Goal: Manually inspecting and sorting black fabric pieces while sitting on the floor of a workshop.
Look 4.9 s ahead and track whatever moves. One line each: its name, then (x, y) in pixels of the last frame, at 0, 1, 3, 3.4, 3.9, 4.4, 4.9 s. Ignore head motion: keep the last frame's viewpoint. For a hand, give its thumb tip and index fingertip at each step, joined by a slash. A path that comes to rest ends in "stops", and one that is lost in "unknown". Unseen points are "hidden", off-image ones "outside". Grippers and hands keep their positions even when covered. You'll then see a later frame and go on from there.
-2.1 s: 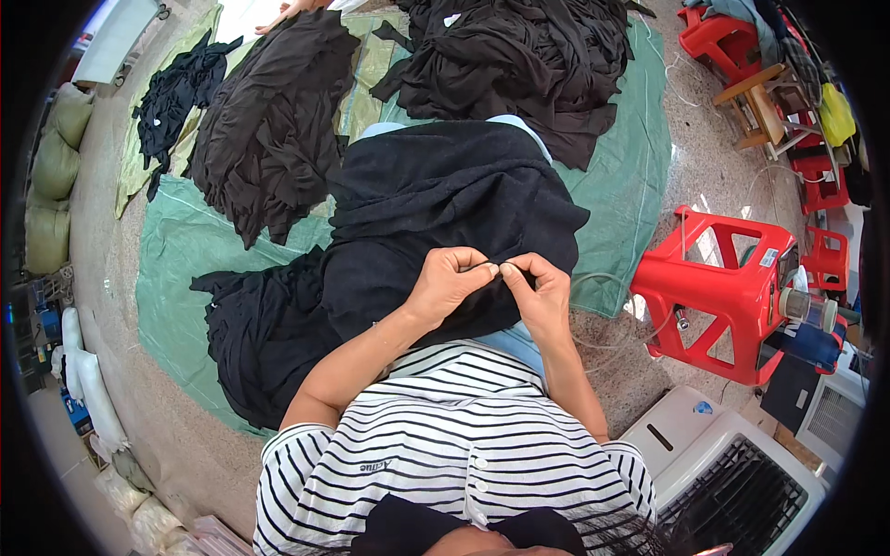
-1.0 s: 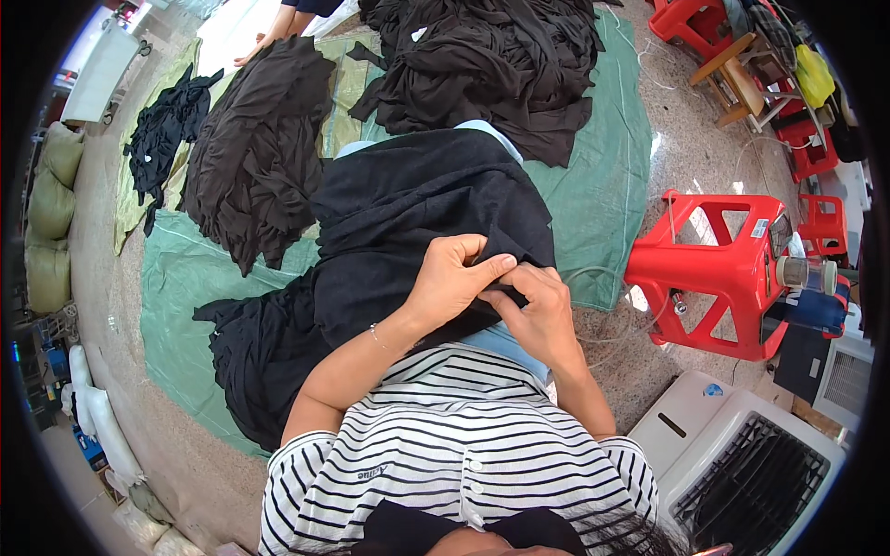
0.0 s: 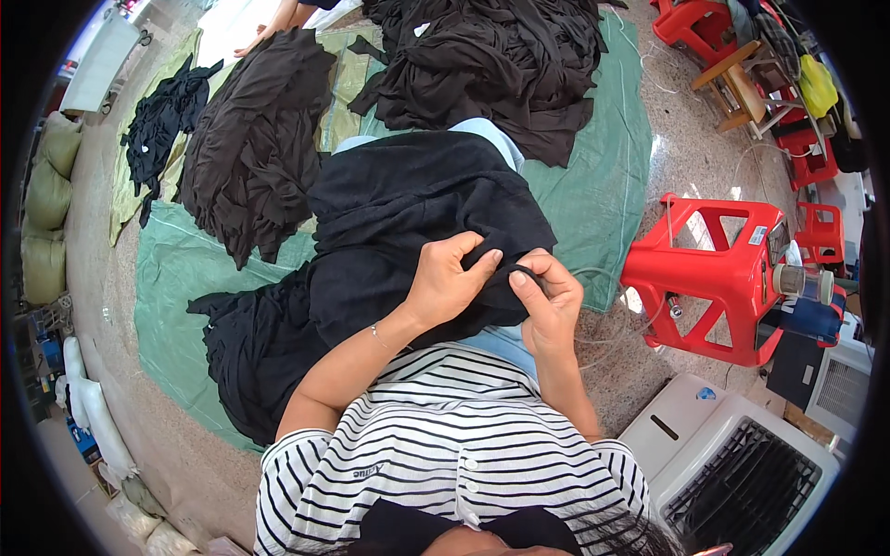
black fabric garment: (424, 222) (421, 227) (172, 196) (105, 179) (240, 282) (87, 165) hidden
black fabric garment: hidden hidden (378, 243) (378, 243) (378, 243) (378, 243) (424, 240)
left hand: (497, 255)/(486, 263) (483, 266)/(464, 280) (120, 177)/(121, 142) (60, 205)/(57, 192) (143, 237)/(148, 223) (141, 132)/(139, 127) (358, 252)/(329, 213)
right hand: (515, 274)/(516, 271) (492, 282)/(496, 268) (561, 189)/(545, 140) (466, 245)/(463, 214) (477, 229)/(480, 208) (467, 231)/(470, 207) (547, 248)/(543, 235)

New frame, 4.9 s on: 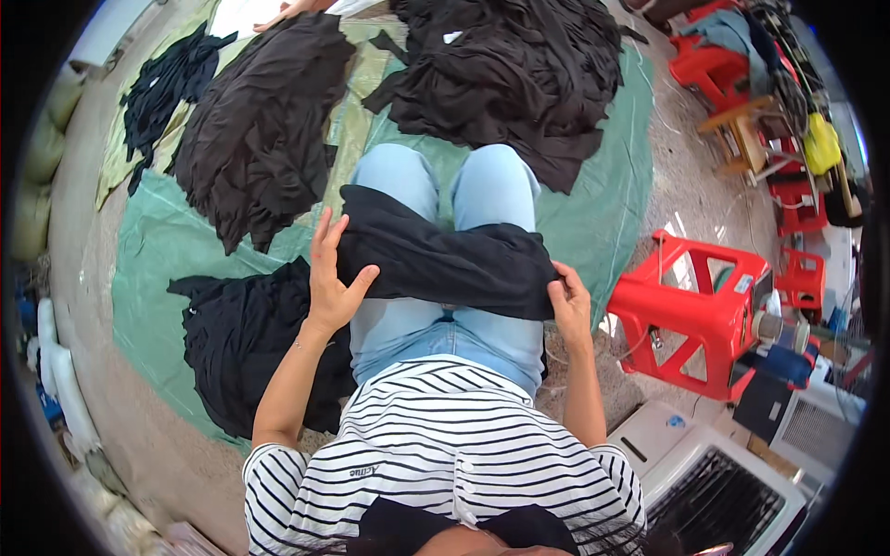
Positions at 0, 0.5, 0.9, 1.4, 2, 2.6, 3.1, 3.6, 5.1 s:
black fabric garment: (445, 261) (473, 268) (461, 271) (448, 279) (495, 289) (455, 276) (454, 268) (436, 274) (439, 290)
left hand: (373, 262)/(348, 219) (406, 269)/(414, 253) (381, 281)/(384, 255) (361, 305)/(370, 293) (403, 313)/(428, 308) (482, 303)/(480, 300) (513, 289)/(498, 288) (505, 277)/(496, 274) (467, 329)/(466, 335)
right hand: (553, 278)/(550, 265) (605, 268)/(611, 256) (545, 283)/(558, 274) (523, 312)/(539, 278) (656, 286)/(654, 261) (553, 283)/(550, 264) (561, 226)/(571, 216) (502, 319)/(520, 310) (482, 346)/(482, 337)

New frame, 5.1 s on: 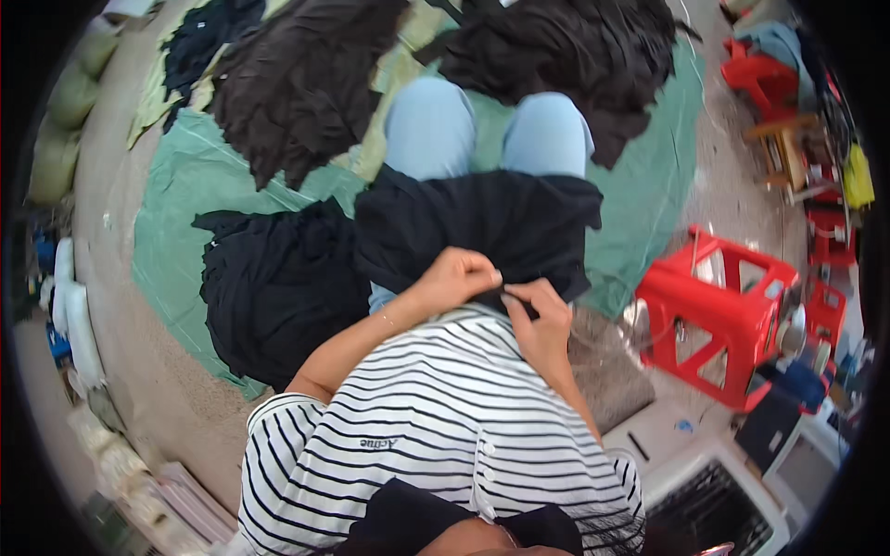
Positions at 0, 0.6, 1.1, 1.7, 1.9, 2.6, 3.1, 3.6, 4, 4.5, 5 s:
left hand: (498, 279)/(495, 286) (497, 294)/(493, 296) (490, 293)/(494, 294) (507, 282)/(494, 283) (521, 293)/(502, 279) (514, 271)/(512, 279) (503, 290)/(498, 297) (502, 295)/(495, 297) (499, 288)/(495, 295) (499, 298)/(494, 301) (499, 302)/(498, 297)
right hand: (510, 298)/(513, 288) (506, 307)/(511, 297) (508, 300)/(511, 293) (497, 313)/(503, 308) (490, 311)/(496, 307) (503, 310)/(516, 304) (515, 307)/(523, 299) (512, 306)/(517, 300) (507, 310)/(512, 302) (509, 310)/(515, 300) (514, 304)/(517, 295)

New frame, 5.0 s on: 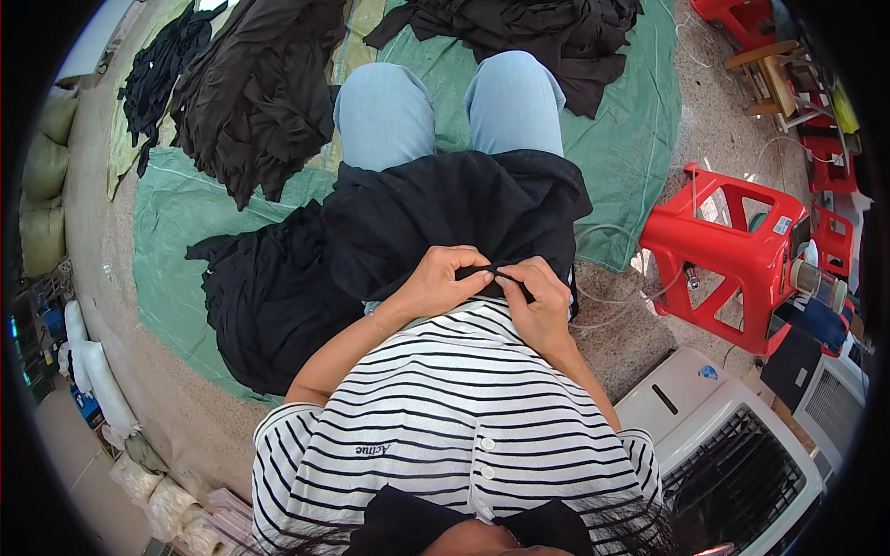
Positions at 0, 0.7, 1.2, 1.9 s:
left hand: (490, 279)/(488, 272) (504, 255)/(491, 265) (535, 252)/(519, 269) (494, 273)/(485, 280)
right hand: (506, 278)/(507, 269) (493, 291)/(500, 289) (490, 290)/(502, 281) (499, 300)/(500, 289)

